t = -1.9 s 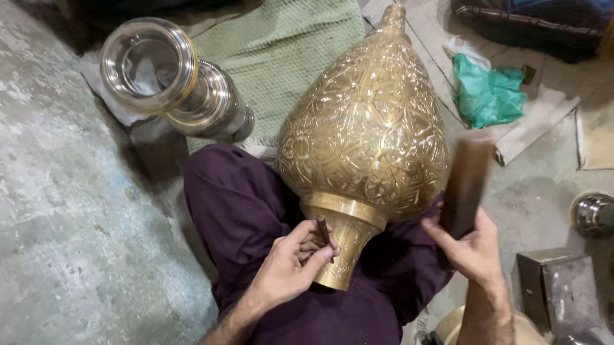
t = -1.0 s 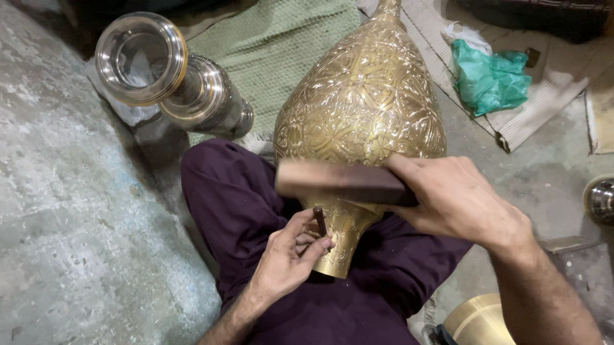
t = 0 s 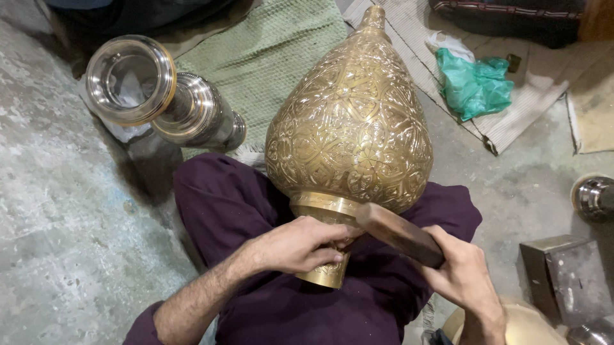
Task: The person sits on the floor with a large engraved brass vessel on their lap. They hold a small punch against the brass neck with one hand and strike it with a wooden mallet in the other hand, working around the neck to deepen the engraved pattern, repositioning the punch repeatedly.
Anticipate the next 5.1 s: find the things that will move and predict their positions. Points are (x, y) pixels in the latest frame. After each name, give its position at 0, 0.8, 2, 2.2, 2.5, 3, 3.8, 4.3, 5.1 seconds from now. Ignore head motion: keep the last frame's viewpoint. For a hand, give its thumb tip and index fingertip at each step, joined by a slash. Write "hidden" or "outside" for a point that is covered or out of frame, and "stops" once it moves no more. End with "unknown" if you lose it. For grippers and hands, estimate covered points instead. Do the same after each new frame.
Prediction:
wooden mallet: (405, 237) (416, 200) (364, 186) (344, 175) (345, 176) (413, 197) (390, 210) (369, 186) (363, 191)
small metal punch: (347, 241) (347, 223) (306, 224) (301, 226) (266, 198) (267, 211) (298, 215) (290, 208) (293, 223)
left hand: (342, 259)/(360, 234) (334, 239)/(354, 215) (310, 240)/(309, 213) (306, 241)/(303, 215) (272, 211)/(268, 192) (267, 223)/(274, 202) (286, 228)/(308, 206) (283, 223)/(299, 201) (281, 238)/(301, 216)
right hand: (413, 257)/(419, 237) (395, 228)/(407, 211) (401, 199)/(390, 171) (394, 203)/(382, 176) (372, 196)/(376, 176) (384, 227)/(395, 216) (383, 238)/(398, 211) (384, 208)/(395, 180) (366, 224)/(377, 198)

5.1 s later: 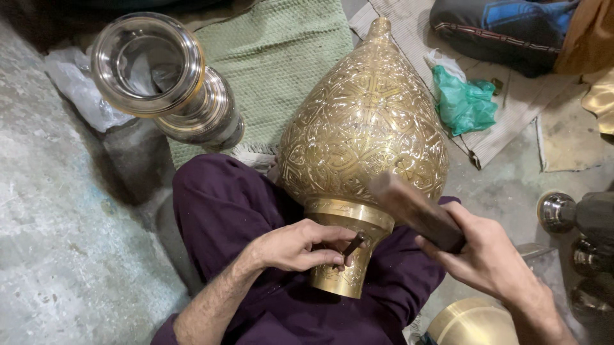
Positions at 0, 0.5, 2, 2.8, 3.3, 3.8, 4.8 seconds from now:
wooden mallet: (422, 215) (392, 212) (356, 220) (395, 242) (375, 213) (299, 217) (363, 223)
small metal punch: (352, 246) (332, 244) (307, 260) (329, 267) (283, 259) (281, 267) (301, 265)
left hand: (340, 262)/(359, 238) (327, 260)/(342, 234) (312, 273)/(310, 250) (319, 279)/(334, 255) (291, 268)/(288, 250) (291, 271)/(284, 250) (304, 283)/(319, 256)
right hand: (426, 249)/(437, 223) (409, 243)/(413, 216) (409, 223)/(386, 200) (426, 267)/(431, 237) (426, 228)/(415, 196) (345, 210)/(331, 193) (422, 247)/(413, 219)

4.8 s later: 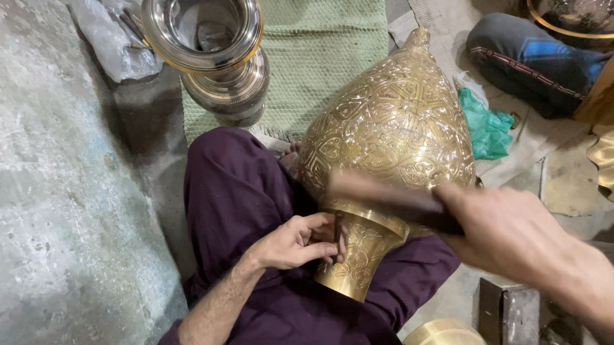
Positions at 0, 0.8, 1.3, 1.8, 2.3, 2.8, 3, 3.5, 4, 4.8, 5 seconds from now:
wooden mallet: (401, 204) (416, 210) (391, 210) (351, 180) (402, 194) (410, 248) (417, 248) (425, 210) (422, 223) (430, 232) (464, 209)
small metal punch: (338, 233) (337, 235) (332, 237) (320, 229) (341, 237) (345, 233) (346, 232) (350, 229) (357, 235) (363, 243) (360, 239)
left hand: (340, 248)/(354, 228) (340, 248)/(357, 223) (340, 248)/(354, 226) (335, 242)/(339, 216) (344, 253)/(365, 228) (337, 265)/(353, 260) (338, 260)/(352, 253) (347, 247)/(361, 226) (348, 251)/(365, 228) (349, 260)/(364, 246) (348, 254)/(367, 233)
right hand: (456, 232)/(450, 207) (448, 240)/(460, 214) (429, 229)/(433, 204) (410, 194)/(399, 178) (440, 232)/(449, 204) (453, 273)/(446, 233) (456, 265)/(456, 229) (451, 239)/(463, 210) (450, 255)/(463, 228) (454, 258)/(464, 232) (455, 253)/(475, 238)

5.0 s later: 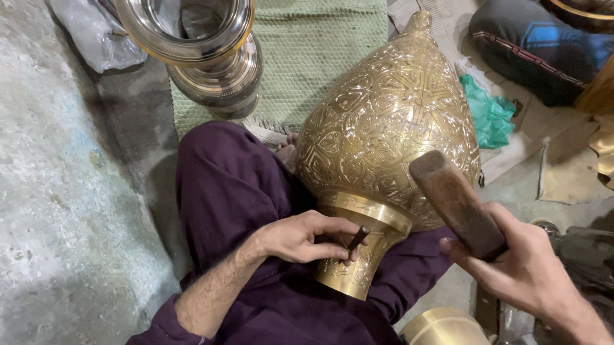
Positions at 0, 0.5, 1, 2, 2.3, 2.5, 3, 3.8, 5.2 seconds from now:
wooden mallet: (460, 208) (438, 217) (404, 208) (342, 164) (367, 185) (379, 186) (380, 191) (347, 166) (444, 240)
small metal punch: (356, 241) (361, 239) (346, 232) (325, 230) (327, 228) (326, 226) (332, 228) (325, 229) (370, 246)
left hand: (344, 255)/(364, 234) (346, 255)/(366, 232) (341, 248)/(353, 225) (329, 243)/(333, 223) (331, 244)/(335, 224) (330, 240)/(333, 225) (333, 241)/(336, 222) (331, 243)/(329, 228) (351, 260)/(373, 243)
right hand: (451, 252)/(471, 237) (444, 256)/(458, 232) (436, 234)/(442, 204) (403, 184)/(393, 169) (421, 188)/(412, 172) (442, 194)/(427, 174) (424, 201)/(421, 176) (407, 185)/(404, 167) (446, 265)/(456, 235)

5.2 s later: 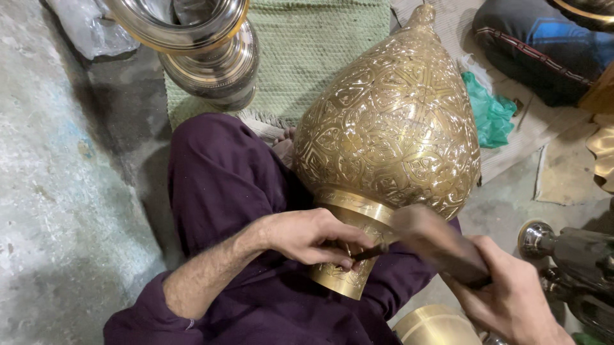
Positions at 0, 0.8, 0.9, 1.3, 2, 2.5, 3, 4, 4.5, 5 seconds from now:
wooden mallet: (443, 247) (442, 249) (420, 254) (499, 260) (423, 235) (438, 222) (436, 219) (433, 213) (448, 224) (456, 210)
small metal punch: (368, 254) (360, 253) (351, 255) (313, 202) (391, 245) (344, 186) (334, 185) (296, 167) (390, 209) (399, 212)
left hand: (348, 268)/(371, 251) (340, 267)/(365, 249) (336, 261)/(358, 249) (316, 220)/(321, 202) (379, 261)/(396, 236) (345, 209)/(351, 181) (336, 206)/(341, 180) (303, 186)/(302, 164) (382, 222)/(397, 200) (387, 223)/(410, 205)
right hand: (445, 274)/(456, 243) (453, 279)/(460, 250) (455, 278)/(461, 250) (441, 243)/(457, 244) (393, 253)/(404, 247) (417, 229)/(412, 228) (414, 226)/(412, 221) (404, 216)/(405, 216) (412, 246)/(426, 236) (453, 233)/(478, 218)

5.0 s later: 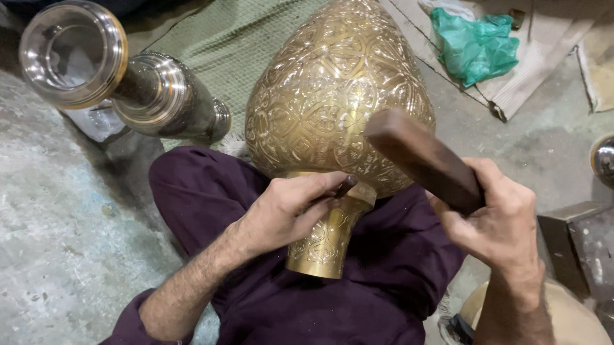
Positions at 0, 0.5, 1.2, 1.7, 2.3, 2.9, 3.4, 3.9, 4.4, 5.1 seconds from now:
wooden mallet: (428, 163) (414, 150) (458, 176) (428, 199) (441, 217) (487, 243) (429, 243) (501, 240) (437, 195) (422, 145)
small metal punch: (342, 189) (349, 184) (370, 186) (368, 195) (381, 204) (384, 219) (369, 220) (369, 210) (355, 191) (341, 177)
left hand: (335, 205)/(348, 177) (343, 204)/(352, 173) (353, 203)/(373, 177) (351, 208)/(382, 186) (339, 211)/(385, 197) (346, 218)/(383, 212) (340, 219)/(377, 216) (330, 217)/(371, 205) (333, 206)/(358, 185) (336, 197)/(338, 167)
right hand: (435, 192)/(457, 164) (433, 180)/(449, 154) (435, 202)/(448, 176) (430, 215)/(450, 197) (431, 232)/(449, 219) (432, 232)/(451, 221) (431, 236)/(447, 223) (436, 222)/(458, 215) (444, 209)/(459, 199) (443, 165)/(459, 141)

